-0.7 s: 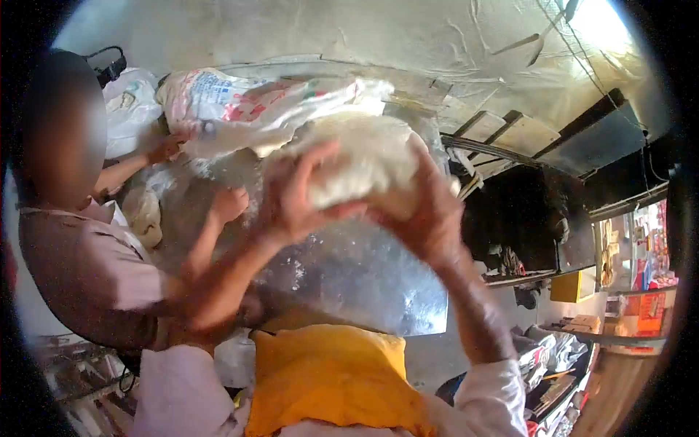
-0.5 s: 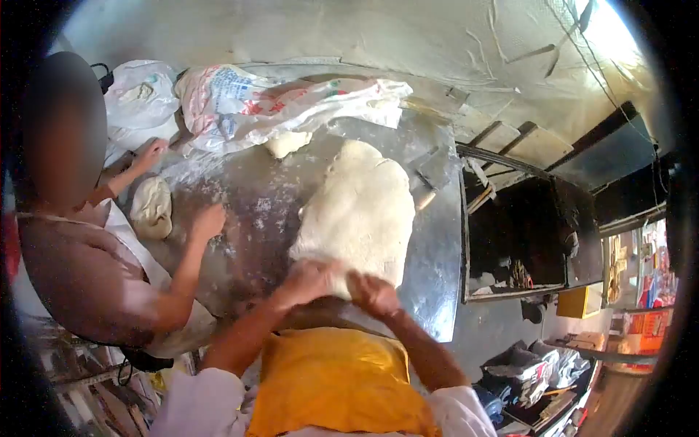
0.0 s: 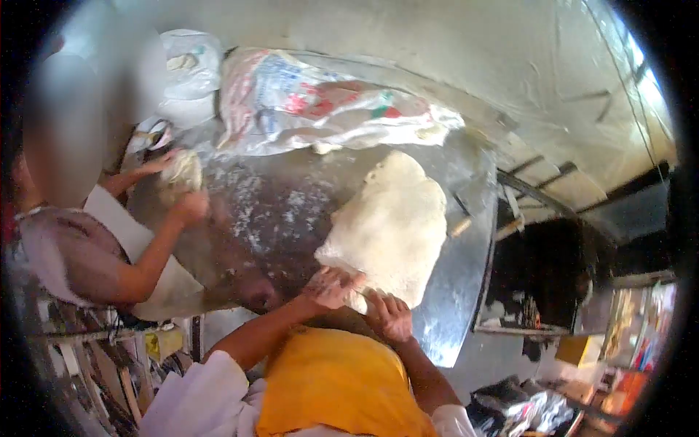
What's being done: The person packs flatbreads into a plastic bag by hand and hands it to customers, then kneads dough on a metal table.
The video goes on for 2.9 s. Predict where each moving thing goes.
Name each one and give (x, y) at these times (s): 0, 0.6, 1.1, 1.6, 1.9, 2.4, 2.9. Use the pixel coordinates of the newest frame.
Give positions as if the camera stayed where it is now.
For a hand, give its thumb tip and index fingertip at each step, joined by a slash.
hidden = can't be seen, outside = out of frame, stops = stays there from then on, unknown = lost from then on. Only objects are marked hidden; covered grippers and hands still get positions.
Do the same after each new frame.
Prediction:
cleaver with wooden handle: (467, 205) (467, 205) (467, 205) (475, 190) (482, 173) (414, 124) (414, 124)
printed white flour sack: (322, 104) (322, 104) (322, 104) (334, 112) (328, 108) (333, 104) (333, 104)
left hand: (350, 295)/(361, 275) (347, 297)/(363, 276) (365, 132)/(370, 107) (373, 138)/(370, 130) (373, 134)/(372, 125) (366, 182)/(371, 162) (380, 249)/(395, 223)
right hand: (371, 311)/(374, 294) (425, 273)/(435, 257) (455, 239)/(472, 235) (449, 218)/(468, 216) (463, 187)/(470, 186) (427, 203)/(446, 188) (418, 319)/(443, 305)

